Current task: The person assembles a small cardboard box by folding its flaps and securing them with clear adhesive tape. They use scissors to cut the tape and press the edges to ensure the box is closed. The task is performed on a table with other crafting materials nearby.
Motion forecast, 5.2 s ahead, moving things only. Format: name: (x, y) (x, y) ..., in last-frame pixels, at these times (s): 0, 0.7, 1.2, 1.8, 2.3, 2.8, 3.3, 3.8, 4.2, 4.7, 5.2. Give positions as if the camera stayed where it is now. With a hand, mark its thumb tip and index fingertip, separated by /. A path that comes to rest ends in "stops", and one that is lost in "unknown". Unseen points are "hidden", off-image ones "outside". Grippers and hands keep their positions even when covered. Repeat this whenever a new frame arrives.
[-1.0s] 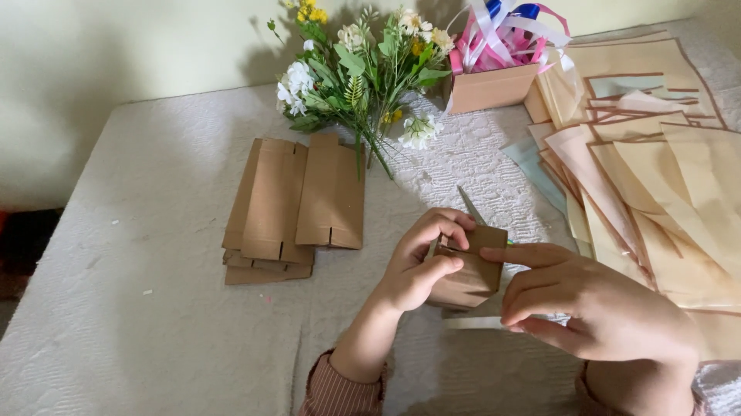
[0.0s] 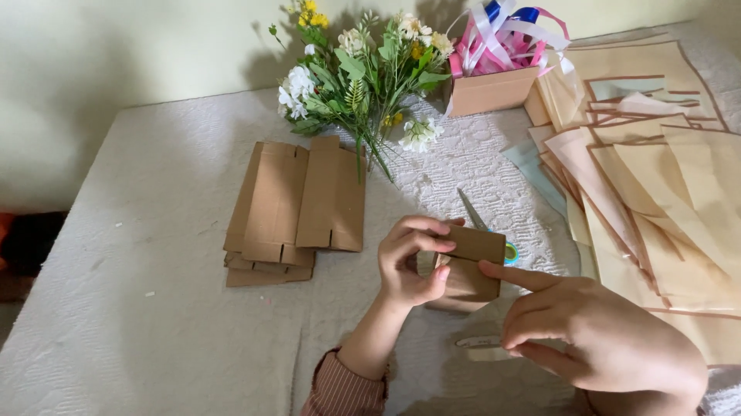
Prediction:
small brown cardboard box: (467, 268) (454, 274) (466, 270) (464, 280) (470, 282) (465, 280) (467, 286) (464, 281) (464, 284) (472, 286) (472, 279)
roll of clear tape: (492, 346) (462, 345) (469, 360) (522, 367) (516, 278) (512, 295) (508, 313) (512, 313) (516, 314) (521, 314) (510, 304)
left hand: (448, 264)/(450, 251) (426, 231)/(440, 235) (461, 283)/(442, 249) (447, 299)/(451, 251) (454, 301)/(458, 251) (457, 306)/(446, 244) (457, 313)/(463, 244) (458, 304)/(456, 228) (458, 306)/(458, 248) (462, 309)/(463, 266) (470, 303)/(464, 256)
right hand: (502, 354)/(508, 359) (463, 379)/(478, 382) (487, 365)/(483, 368) (580, 322)/(558, 332) (521, 264)/(510, 269) (475, 268)/(472, 250) (481, 299)/(473, 257) (475, 307)/(466, 249) (477, 318)/(461, 257) (485, 320)/(464, 259) (484, 306)/(468, 250)

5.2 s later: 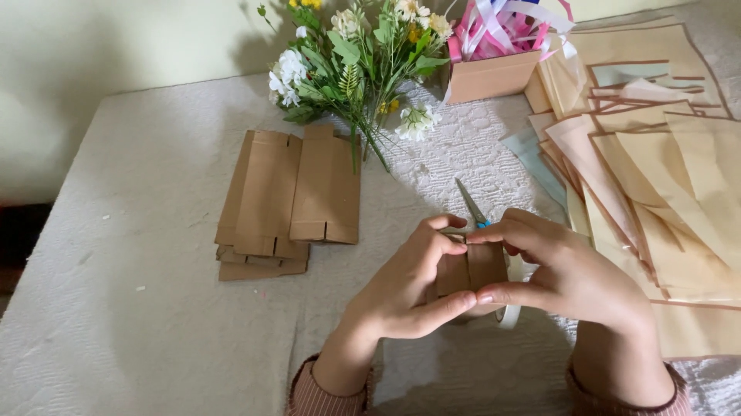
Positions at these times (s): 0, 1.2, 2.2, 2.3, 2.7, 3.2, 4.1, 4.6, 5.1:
small brown cardboard box: (471, 273) (463, 235) (458, 230) (458, 230) (458, 230) (458, 230) (453, 232) (450, 234) (456, 225)
roll of clear tape: (509, 298) (475, 323) (486, 312) (486, 337) (478, 371) (515, 377) (472, 362) (462, 345) (459, 326)
left hand: (469, 297)/(463, 249) (465, 268)/(459, 218) (510, 321)/(504, 299) (508, 329)/(515, 303) (506, 329)/(502, 334) (507, 328)/(488, 343) (451, 291)/(456, 237) (471, 295)/(464, 238) (462, 274)/(460, 218)
right hand: (483, 300)/(468, 243) (527, 320)/(516, 317) (524, 280)/(515, 273) (523, 280)/(521, 268) (540, 284)/(566, 269) (542, 219)/(574, 217) (488, 188)/(491, 188) (488, 196)/(481, 200) (492, 182)/(517, 170)

